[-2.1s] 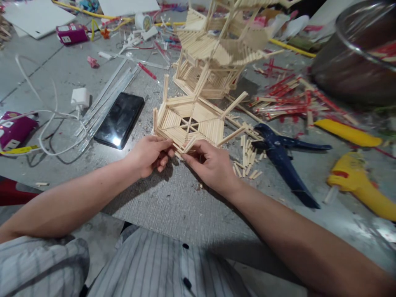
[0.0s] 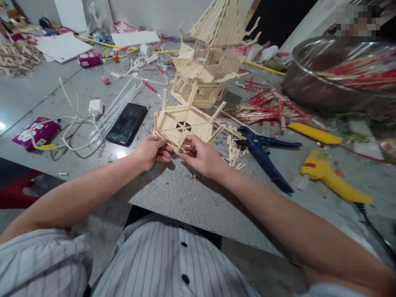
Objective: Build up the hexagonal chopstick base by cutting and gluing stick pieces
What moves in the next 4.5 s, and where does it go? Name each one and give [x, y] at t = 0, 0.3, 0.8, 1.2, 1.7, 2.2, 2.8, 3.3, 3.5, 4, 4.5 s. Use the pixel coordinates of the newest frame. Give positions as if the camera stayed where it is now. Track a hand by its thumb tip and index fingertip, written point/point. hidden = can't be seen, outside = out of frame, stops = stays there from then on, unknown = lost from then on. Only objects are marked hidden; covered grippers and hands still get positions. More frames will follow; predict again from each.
short wooden chopstick piece: [173, 148] [186, 159] [230, 154] [230, 150] [219, 147] [228, 157] [238, 172] [248, 186] [243, 179] [221, 161] [218, 145]
blue pipe cutter: [258, 148] [258, 148] [258, 148] [258, 148] [259, 138] [323, 114] [326, 148] [344, 147] [381, 140] [353, 141] [251, 145]
left hand: [166, 141]/[170, 144] [179, 151]/[178, 154] [221, 154]/[215, 161] [220, 158]/[219, 164] [211, 154]/[210, 156] [218, 160]/[219, 159] [222, 164]/[225, 163] [233, 182]/[234, 182] [228, 178]/[227, 179] [211, 165]/[210, 167] [209, 149]/[208, 151]
right hand: [180, 156]/[178, 141] [195, 166]/[194, 159] [244, 159]/[235, 159] [255, 147]/[258, 143] [262, 153]/[265, 153] [278, 152]/[284, 161] [276, 172]/[277, 174] [291, 182]/[271, 156] [310, 169]/[269, 140] [291, 164]/[274, 148] [244, 162]/[253, 137]

